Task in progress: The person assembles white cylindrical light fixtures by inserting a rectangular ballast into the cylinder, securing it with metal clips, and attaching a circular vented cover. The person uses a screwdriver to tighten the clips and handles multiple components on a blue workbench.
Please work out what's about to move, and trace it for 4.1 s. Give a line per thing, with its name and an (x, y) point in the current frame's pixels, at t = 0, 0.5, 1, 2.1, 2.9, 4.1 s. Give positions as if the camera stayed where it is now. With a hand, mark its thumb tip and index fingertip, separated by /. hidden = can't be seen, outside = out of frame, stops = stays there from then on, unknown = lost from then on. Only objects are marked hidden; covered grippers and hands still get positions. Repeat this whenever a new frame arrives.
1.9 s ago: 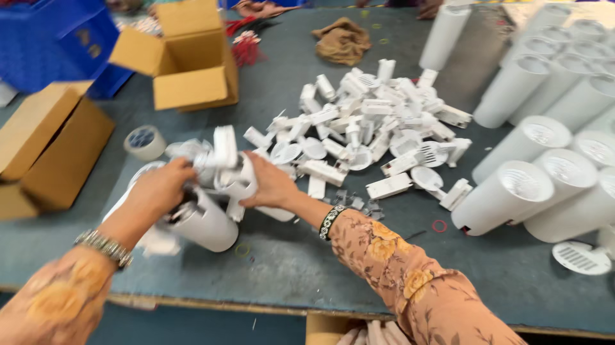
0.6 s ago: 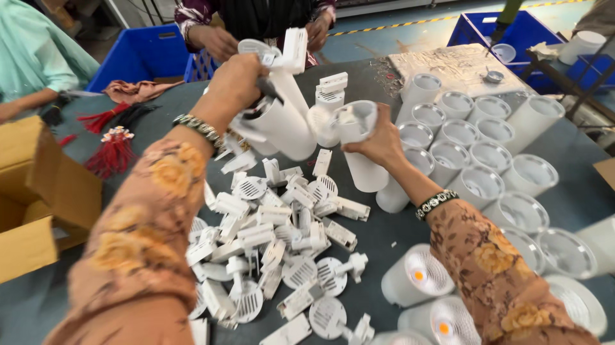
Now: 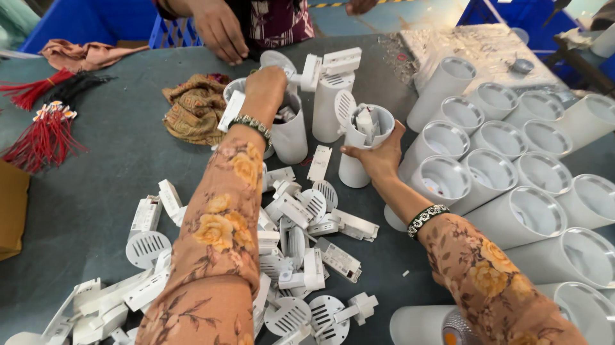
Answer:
bunch of white cylinder fixtures with covers: (274, 115) (256, 141) (256, 141) hidden hidden hidden
white cylinder fixture with open vented cover: (363, 144) (351, 172) (351, 172) (351, 172) hidden hidden
pile of white ballasts and vented covers: (259, 259) (259, 259) (227, 296) (108, 321) outside outside
white track adapter with vented cover: outside outside outside outside (350, 299) hidden
left hand: (277, 83)/(279, 79) (311, 94)/(320, 83) (341, 213)/(343, 191) (218, 244)/(224, 216) (358, 330)/(376, 281) outside
right hand: (345, 148)/(390, 120) (355, 183)/(386, 157) (349, 276)/(356, 220) (219, 329)/(223, 268) outside outside

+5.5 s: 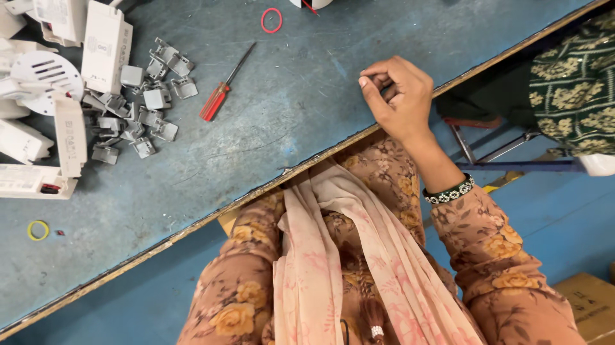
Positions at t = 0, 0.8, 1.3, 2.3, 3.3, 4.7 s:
white cylindrical light housing: (312, 3) (312, 3) (312, 3) (312, 3) outside (338, 69)
left hand: (288, 139)/(279, 128) (288, 141)/(281, 128) (297, 173)/(295, 154) (91, 33)/(52, 0) (122, 14)/outside (290, 111)/(289, 86)
right hand: (365, 77)/(367, 75) (370, 77)/(372, 73) (360, 63)/(363, 63) (356, 78)/(356, 70) outside (266, 89)/(242, 33)

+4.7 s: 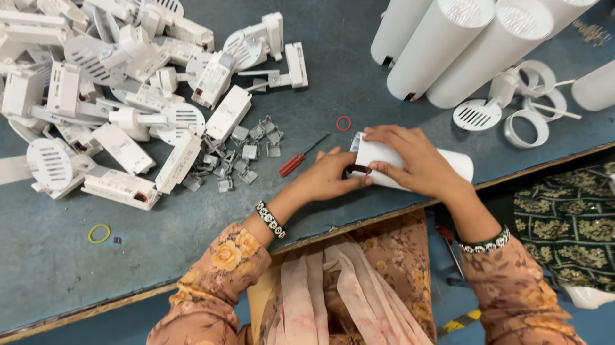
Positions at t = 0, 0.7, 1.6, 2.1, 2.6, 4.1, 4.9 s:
white cylindrical light housing: (411, 165) (412, 167) (412, 162) (415, 164) (406, 165) (408, 156) (402, 152)
left hand: (367, 186)/(363, 170) (351, 168)/(358, 164) (368, 167)/(366, 160) (355, 157)/(346, 148) (352, 154)/(345, 147) (302, 220)/(303, 216) (309, 228)/(305, 217)
right hand: (371, 167)/(365, 133) (371, 192)/(358, 138) (364, 174)/(364, 125) (361, 163)/(357, 153) (356, 162)/(354, 155) (358, 157)/(356, 152) (356, 151)/(356, 148)

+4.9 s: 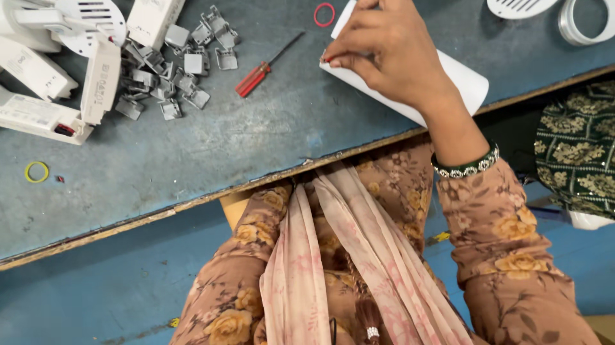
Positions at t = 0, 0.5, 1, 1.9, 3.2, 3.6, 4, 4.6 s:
white cylindrical light housing: (406, 65) (403, 79) (397, 80) (399, 90) (402, 98) (397, 95) (394, 96) (396, 106)
white ballast with attached vented cover: (101, 81) (101, 81) (68, 60) outside (258, 137) (247, 132) (252, 130) (252, 140)
left hand: (296, 157)/(292, 146) (299, 227)/(311, 196) (85, 89)/(39, 62) outside (251, 183)/(263, 156) (320, 122)/(312, 112) (305, 118)/(296, 118) (283, 158)/(277, 123)
right hand: (336, 65)/(336, 59) (324, 79)/(321, 71) (332, 79)/(317, 72) (325, 92)/(322, 85) (323, 115)/(314, 108) (326, 115)/(325, 106) (325, 116)/(318, 114) (331, 133)/(318, 125)

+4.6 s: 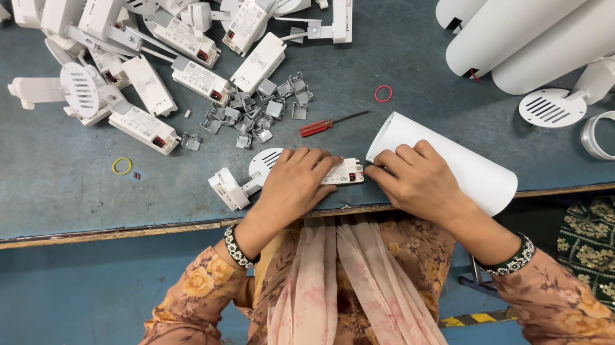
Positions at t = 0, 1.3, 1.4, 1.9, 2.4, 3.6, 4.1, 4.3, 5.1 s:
red-handled screwdriver: (330, 124) (342, 162) (343, 161) (344, 161) (345, 162) (351, 171) (342, 168) (332, 165) (372, 132)
left hand: (335, 190)/(338, 160) (349, 169)/(345, 152) (350, 169)/(346, 152) (353, 168)/(347, 153) (353, 170)/(347, 153) (360, 178)/(353, 159) (349, 174)/(343, 159) (337, 171)/(333, 157) (371, 141)/(371, 130)
right hand: (381, 177)/(371, 169) (375, 179)/(369, 168) (374, 179)/(368, 168) (373, 178)/(369, 170) (375, 180)/(368, 170) (374, 177)/(370, 169) (378, 180)/(368, 170) (390, 162)/(389, 158) (381, 175)/(379, 166)

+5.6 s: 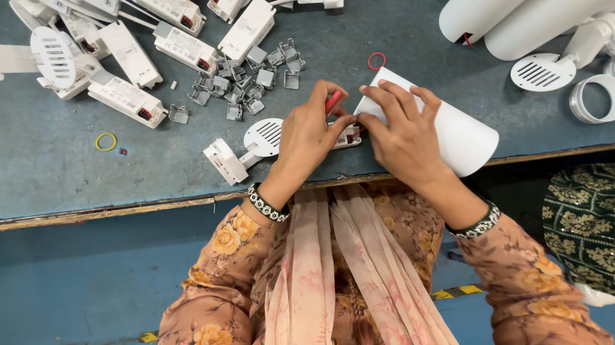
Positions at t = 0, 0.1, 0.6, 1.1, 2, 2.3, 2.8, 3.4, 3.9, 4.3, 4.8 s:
red-handled screwdriver: (332, 102) (335, 105) (328, 115) (327, 126) (342, 130) (343, 129) (344, 130) (345, 129) (349, 130) (349, 130) (317, 105)
left hand: (353, 118)/(339, 94) (354, 120)/(339, 96) (345, 119)/(339, 105) (335, 128)/(326, 105) (353, 136)/(343, 116) (354, 135)/(343, 114) (355, 135)/(345, 116) (355, 135)/(344, 115) (359, 136)/(353, 117) (359, 136)/(355, 115) (320, 104)/(306, 84)
right hand: (369, 123)/(363, 117) (366, 125)/(363, 117) (370, 128)/(365, 125) (370, 138)/(364, 132) (367, 144)/(368, 139) (365, 143)/(366, 138) (365, 142)/(367, 138) (362, 141)/(369, 140) (360, 141)/(367, 139) (363, 139)/(368, 139) (386, 139)/(397, 126)

